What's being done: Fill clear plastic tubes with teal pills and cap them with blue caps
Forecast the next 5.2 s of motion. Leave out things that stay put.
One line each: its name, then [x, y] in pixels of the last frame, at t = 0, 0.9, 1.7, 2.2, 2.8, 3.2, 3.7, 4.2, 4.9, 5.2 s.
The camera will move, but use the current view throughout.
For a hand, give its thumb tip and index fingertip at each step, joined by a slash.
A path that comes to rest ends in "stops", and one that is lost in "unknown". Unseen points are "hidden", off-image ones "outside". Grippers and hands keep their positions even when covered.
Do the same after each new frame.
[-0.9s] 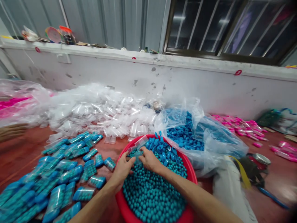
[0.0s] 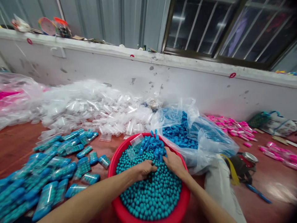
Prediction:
clear plastic tube: [151, 170] [140, 172] [139, 172] [139, 173] [137, 172] [136, 171] [137, 173] [140, 172] stops
blue cap: hidden [148, 162] [146, 161] [144, 165] [142, 166] [140, 162] [144, 165] stops
left hand: [162, 169]/[158, 170] [146, 168]/[143, 169] [142, 168]/[144, 166] [142, 169]/[144, 159] [141, 167]/[142, 161] [140, 164]/[140, 160] [141, 165]/[142, 162] [144, 167]/[144, 162] [145, 172]/[145, 160] [143, 171]/[144, 158]
right hand: [165, 156]/[164, 150] [150, 165]/[144, 158] [148, 164]/[144, 160] [146, 168]/[142, 171] [144, 168]/[140, 167] [146, 168]/[143, 160] [147, 169]/[144, 165] [148, 169]/[145, 169] [147, 166]/[142, 166] [146, 168]/[142, 171]

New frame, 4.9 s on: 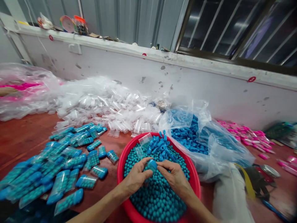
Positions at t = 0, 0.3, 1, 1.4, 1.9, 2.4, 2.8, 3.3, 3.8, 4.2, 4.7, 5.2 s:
clear plastic tube: [149, 171] [149, 171] [148, 172] [149, 169] [148, 170] [146, 173] [109, 153] [116, 144] stops
blue cap: [152, 165] [152, 165] [150, 165] [150, 163] [148, 163] [146, 163] [113, 148] stops
clear plastic tube: [140, 152] [140, 152] [140, 152] [140, 152] [140, 152] [140, 152] [140, 152] [140, 154] [149, 171] [151, 168] [150, 172] [148, 173]
blue cap: hidden hidden hidden hidden hidden hidden hidden hidden hidden hidden [172, 152] [165, 157]
left hand: [155, 171]/[154, 159] [154, 171]/[153, 158] [153, 167]/[153, 162] [151, 168]/[151, 156] [151, 168]/[152, 160] [150, 166]/[151, 165] [114, 148]/[114, 142] [133, 160]/[142, 151] [145, 180]/[149, 177] [157, 174]/[157, 173] [154, 170]/[154, 168] [153, 168]/[150, 169]
right hand: [157, 166]/[152, 165] [157, 168]/[152, 170] [159, 167]/[156, 160] [155, 163]/[151, 154] [143, 183]/[149, 155] [141, 185]/[145, 160] [148, 167]/[146, 159] [142, 156]/[140, 155] [170, 173]/[165, 171] [159, 169]/[152, 166] [176, 160]/[170, 155] [170, 158]/[163, 157]

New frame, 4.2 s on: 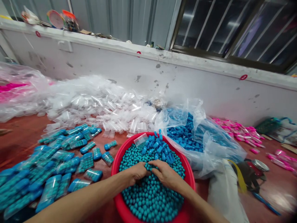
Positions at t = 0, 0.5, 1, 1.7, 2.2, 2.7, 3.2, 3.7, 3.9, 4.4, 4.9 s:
clear plastic tube: [147, 168] [145, 173] [143, 175] [144, 175] [146, 174] [145, 173] [145, 174] [147, 175] [146, 174] [146, 173] [149, 180]
blue cap: hidden [167, 151] [161, 157] [162, 163] [151, 162] [149, 164] [148, 166] [150, 169] [148, 166] [147, 165] [149, 169]
left hand: [153, 174]/[153, 174] [149, 171]/[150, 168] [148, 169]/[145, 170] [149, 170]/[146, 170] [151, 170]/[149, 168] [149, 170]/[149, 162] [150, 169]/[148, 159] [150, 173]/[151, 165] [149, 170]/[149, 162] [150, 172]/[149, 158] [152, 173]/[153, 169]
right hand: [154, 169]/[148, 166] [172, 159]/[166, 155] [166, 158]/[159, 157] [166, 164]/[164, 166] [154, 164]/[148, 159] [152, 166]/[147, 164] [153, 170]/[147, 170] [155, 173]/[150, 174] [156, 171]/[152, 162] [142, 196]/[147, 160] [141, 193]/[150, 165]

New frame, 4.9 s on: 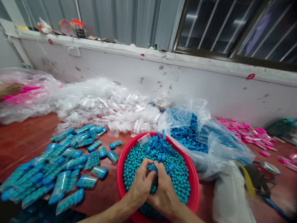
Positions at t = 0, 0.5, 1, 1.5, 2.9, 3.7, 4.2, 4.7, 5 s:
clear plastic tube: [153, 178] [131, 167] [101, 162] stops
blue cap: [152, 167] [134, 159] [107, 159] stops
clear plastic tube: hidden hidden hidden [142, 158] [153, 171] [151, 167] [147, 171] [151, 169] [151, 171]
blue cap: hidden hidden hidden hidden hidden hidden [158, 159] [155, 164] [156, 166]
left hand: [156, 171]/[157, 167] [135, 162]/[136, 158] [138, 146]/[138, 143] [142, 161]/[144, 160] [156, 178]/[153, 174] [154, 167]/[152, 166] [150, 170]/[149, 168] [151, 171]/[154, 163] [153, 173]/[156, 159]
right hand: [145, 190]/[153, 163] [148, 185]/[153, 154] [152, 172]/[149, 163] [167, 170]/[163, 162] [171, 168]/[167, 170] [158, 168]/[158, 167] [161, 165]/[158, 164] [157, 165]/[159, 174] [159, 169]/[162, 178]

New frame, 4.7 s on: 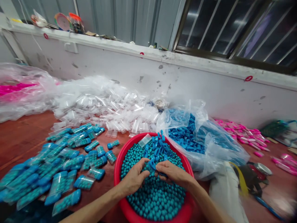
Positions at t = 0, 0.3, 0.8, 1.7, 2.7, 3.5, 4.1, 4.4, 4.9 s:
clear plastic tube: [148, 170] [149, 172] [149, 176] [148, 176] [147, 171] stops
blue cap: [153, 165] [153, 167] [152, 172] [151, 171] [150, 165] [147, 165] [150, 166] [151, 167] [152, 168]
left hand: [148, 172]/[151, 164] [150, 175]/[154, 161] [151, 175]/[155, 167] [151, 177]/[155, 165] [149, 171]/[150, 160] [148, 170]/[150, 163] [150, 171]/[150, 161] [151, 173]/[151, 161] [150, 179]/[151, 162]
right hand: [154, 167]/[156, 175] [156, 170]/[159, 179] [156, 175]/[160, 186] [154, 170]/[161, 182] [152, 166]/[149, 170] [143, 185]/[146, 161] [152, 166]/[147, 164] [152, 167]/[149, 168] [153, 166]/[149, 168]

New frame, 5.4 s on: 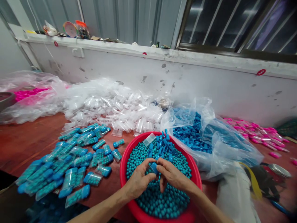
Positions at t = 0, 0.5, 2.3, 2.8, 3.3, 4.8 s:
blue cap: [155, 167] [150, 162] hidden hidden hidden hidden
clear plastic tube: [149, 139] [149, 139] hidden [146, 145] [140, 146] [140, 146]
left hand: [155, 176]/[159, 164] [151, 165]/[152, 158] unknown
right hand: [155, 167]/[156, 171] [148, 184]/[152, 157] [155, 152]/[152, 151] [169, 157]/[167, 153] [171, 174]/[167, 167] [157, 160]/[155, 158]

